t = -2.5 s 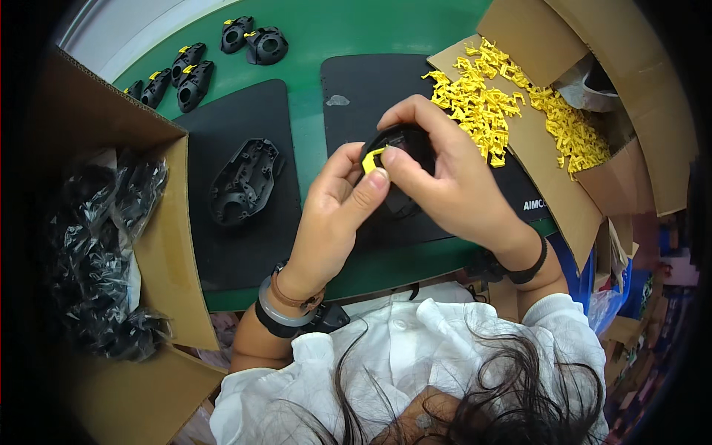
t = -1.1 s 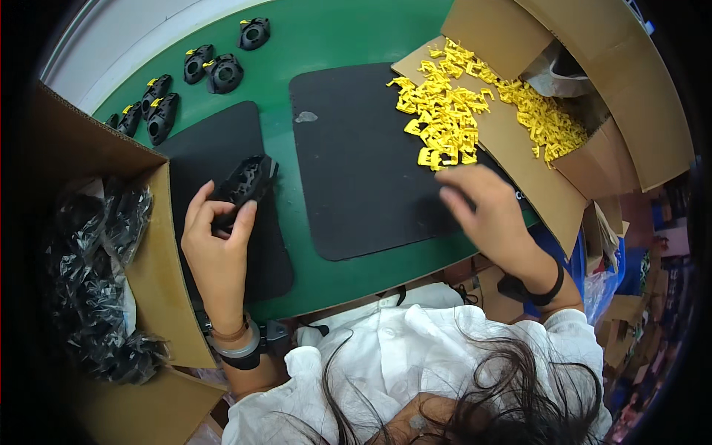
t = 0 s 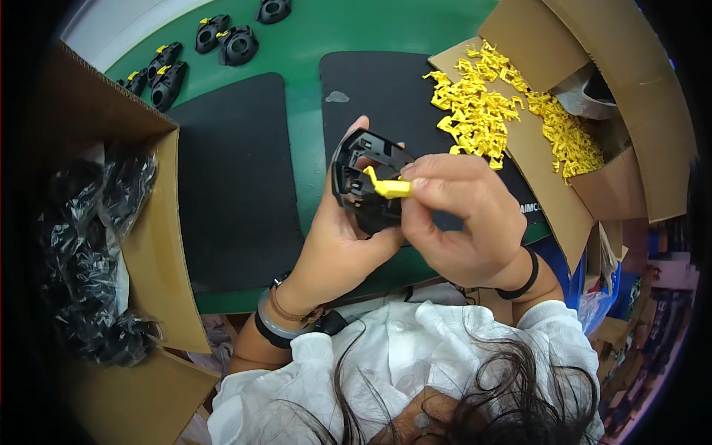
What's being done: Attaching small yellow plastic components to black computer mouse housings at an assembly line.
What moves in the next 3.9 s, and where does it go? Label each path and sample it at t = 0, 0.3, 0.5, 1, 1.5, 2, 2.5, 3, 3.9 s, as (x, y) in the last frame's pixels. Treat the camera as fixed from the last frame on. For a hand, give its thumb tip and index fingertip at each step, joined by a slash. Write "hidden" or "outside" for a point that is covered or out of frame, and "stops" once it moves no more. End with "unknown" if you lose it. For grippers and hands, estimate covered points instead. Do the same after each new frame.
black mouse housing: (370, 178) (349, 167) (355, 172) (391, 207) (364, 183) (236, 188) hidden hidden hidden
yellow plastic clip: (388, 187) (353, 201) (348, 202) (368, 204) (347, 162) hidden hidden hidden hidden
left hand: (405, 227)/(361, 125) (394, 207)/(329, 113) (390, 223)/(350, 123) (387, 215)/(402, 176) (353, 169)/(373, 144) (276, 172)/(236, 144) (152, 320)/(133, 351) (159, 314)/(134, 339) (209, 265)/(202, 254)
right hand: (410, 186)/(421, 186) (386, 224)/(383, 200) (391, 224)/(379, 205) (376, 181)/(368, 164) (386, 208)/(363, 131) (124, 193)/(94, 123) (66, 276)/(73, 244) (104, 252)/(105, 232) (242, 137)/(231, 70)

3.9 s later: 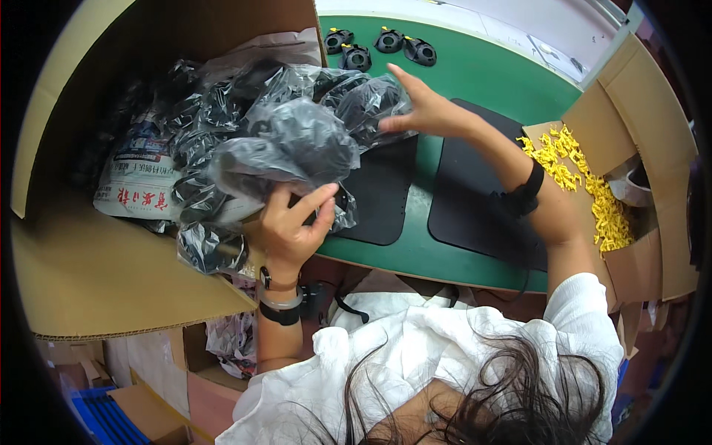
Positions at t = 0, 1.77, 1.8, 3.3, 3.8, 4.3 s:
black mouse housing: hidden (488, 273) (489, 274) (494, 240) stops
black mouse housing: hidden (404, 198) (403, 197) (440, 196) (436, 175) (455, 151)
bunch of clear plastic bags: hidden hidden hidden (510, 155) (516, 154) (514, 186)
left hand: (323, 198)/(327, 184) (446, 255)/(467, 231) (447, 254)/(467, 229) (415, 223)/(410, 207) (428, 180)/(421, 165) (490, 204)/(488, 154)
right hand: (383, 126)/(388, 76) (476, 229)/(473, 227) (480, 222)/(477, 222) (446, 167)/(434, 157) (523, 126)/(521, 127) (504, 159)/(505, 148)

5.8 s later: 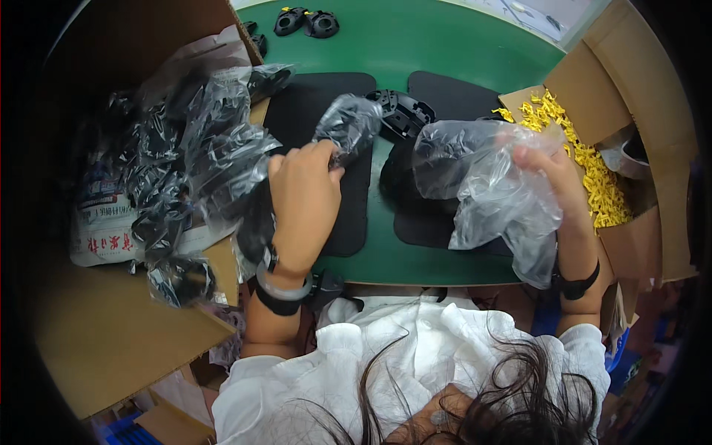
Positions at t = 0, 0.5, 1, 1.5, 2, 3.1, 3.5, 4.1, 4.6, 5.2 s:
black mouse housing: (414, 172) (411, 212) (411, 212) (411, 212) hidden hidden hidden hidden hidden hidden
black mouse housing: (347, 128) (373, 141) (365, 141) (344, 123) (321, 104) stops
black mouse housing: (255, 230) (255, 230) (255, 230) (255, 230) (300, 213) (388, 107) stops
black mouse housing: hidden hidden hidden (237, 197) (237, 197) (270, 196) (281, 188) (331, 184) (378, 181) (378, 181)
black mouse housing: hidden hidden hidden (226, 167) (226, 167) (226, 167) (226, 167) (226, 167) (224, 187) (265, 153)
bunch of clear plastic bags: (501, 189) (457, 162) (474, 175) (442, 135) (431, 226) (404, 246) (398, 217) (430, 161) (394, 240) (400, 219)
left hand: (334, 166)/(325, 150) (359, 184)/(347, 178) (363, 187)/(334, 178) (368, 198)/(348, 146) (296, 260)/(284, 232) (300, 198)/(301, 170) (321, 193)/(320, 190) (337, 158)/(332, 124) (256, 188)/(256, 179) (261, 131)/(255, 121)
right hand: (519, 146)/(510, 148) (415, 99)/(410, 100) (440, 86)/(425, 97) (465, 105)/(478, 117) (419, 234)/(392, 207) (423, 263)/(423, 244) (383, 220)/(370, 205) (419, 124)/(432, 115) (411, 254)/(389, 224) (393, 183)/(385, 145)

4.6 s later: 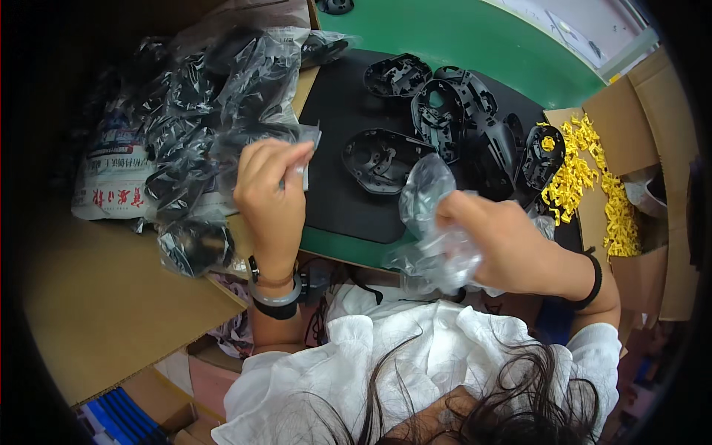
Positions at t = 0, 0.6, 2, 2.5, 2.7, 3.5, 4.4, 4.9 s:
black mouse housing: (267, 150) (324, 122) (390, 132) stops
black mouse housing: (324, 48) (324, 48) hidden (328, 74) (344, 94) (325, 99) stops
black mouse housing: hidden hidden hidden hidden hidden hidden (291, 176) (281, 149)
bunch of clear plastic bags: (443, 234) (445, 213) (576, 228) (553, 255) (533, 256) (466, 219) (490, 219) (486, 223)
left hand: (301, 157)/(304, 147) (325, 96)/(320, 85) (383, 67)/(398, 33) (342, 107)/(335, 104) (331, 144)/(319, 116) (414, 117)/(409, 94) (252, 204)/(249, 189) (338, 166)/(334, 165)
right hand: (455, 250)/(443, 216) (444, 176)/(441, 137) (609, 218)/(589, 194) (574, 231)/(564, 210) (550, 229)/(542, 220) (478, 195)/(477, 116) (501, 222)/(510, 201) (503, 234)/(513, 211)

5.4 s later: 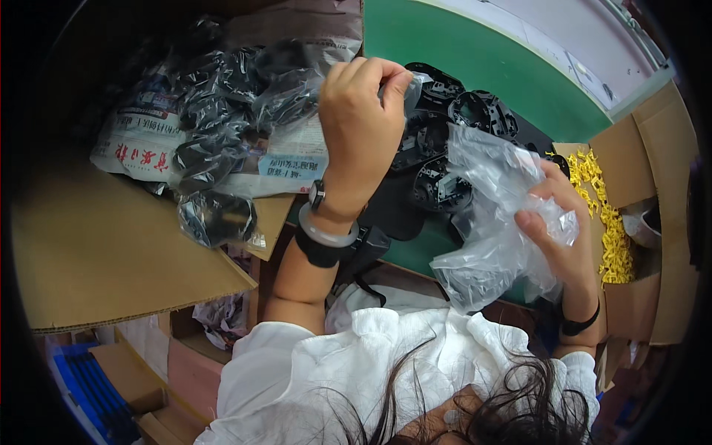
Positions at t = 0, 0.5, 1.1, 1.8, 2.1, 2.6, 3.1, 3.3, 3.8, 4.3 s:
black mouse housing: (389, 117) (383, 142) (376, 170) stops
black mouse housing: (289, 100) (289, 100) (292, 102) (319, 117) (322, 152) stops
black mouse housing: hidden (293, 54) (293, 54) (293, 54) (293, 54) (298, 86) (306, 90) (308, 89) (314, 87) (314, 87)
black mouse housing: hidden hidden hidden hidden (253, 70) (253, 70) (259, 83) (262, 88) (267, 98) (284, 108)
bunch of clear plastic bags: (501, 217) (473, 178) (509, 221) (508, 221) (483, 220) (497, 216) (505, 219) (510, 221) (506, 220) (521, 226)
left hand: (405, 76)/(395, 80) (416, 134)/(414, 120) (312, 119)/(290, 99) (321, 78)/(316, 59) (478, 147)/(482, 121) (307, 128)/(293, 102) (286, 74)/(280, 63) (316, 60)/(310, 43) (305, 125)/(279, 118) (262, 71)/(253, 78)
right hand: (513, 219)/(526, 206) (484, 154)/(494, 138) (522, 213)/(537, 204) (524, 215)/(538, 201) (490, 185)/(487, 145) (503, 198)/(508, 183) (515, 202)/(522, 192) (520, 203)/(527, 193) (517, 205)/(524, 193) (535, 214)/(542, 195)

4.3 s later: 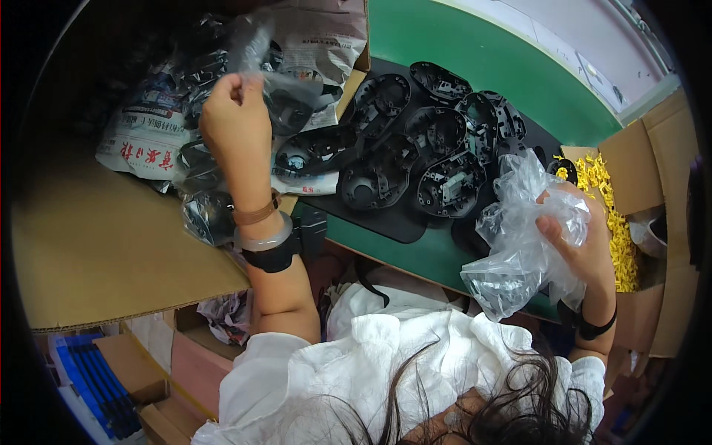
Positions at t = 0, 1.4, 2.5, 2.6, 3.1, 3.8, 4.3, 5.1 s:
black mouse housing: (284, 108) (297, 120) stops
black mouse housing: (198, 165) (198, 165) (210, 125) (196, 118) (303, 77) (253, 75) (222, 138) (222, 138)
bunch of clear plastic bags: (525, 234) (489, 216) (516, 227) (518, 227) (527, 227) (520, 234) (535, 199) (625, 219)
left hand: (260, 71)/(251, 78) (245, 108)/(243, 104) (127, 38)/(134, 49) (150, 26)/(157, 36) (285, 21)/outside outside (619, 175)/(603, 119) (258, 139)/(252, 138)
right hand: (539, 222)/(548, 202) (512, 214)/(519, 197) (536, 219)/(541, 204) (536, 215)/(541, 200) (545, 225)/(551, 211) (537, 232)/(544, 192) (540, 168)/(547, 113) (580, 319)/(593, 289)

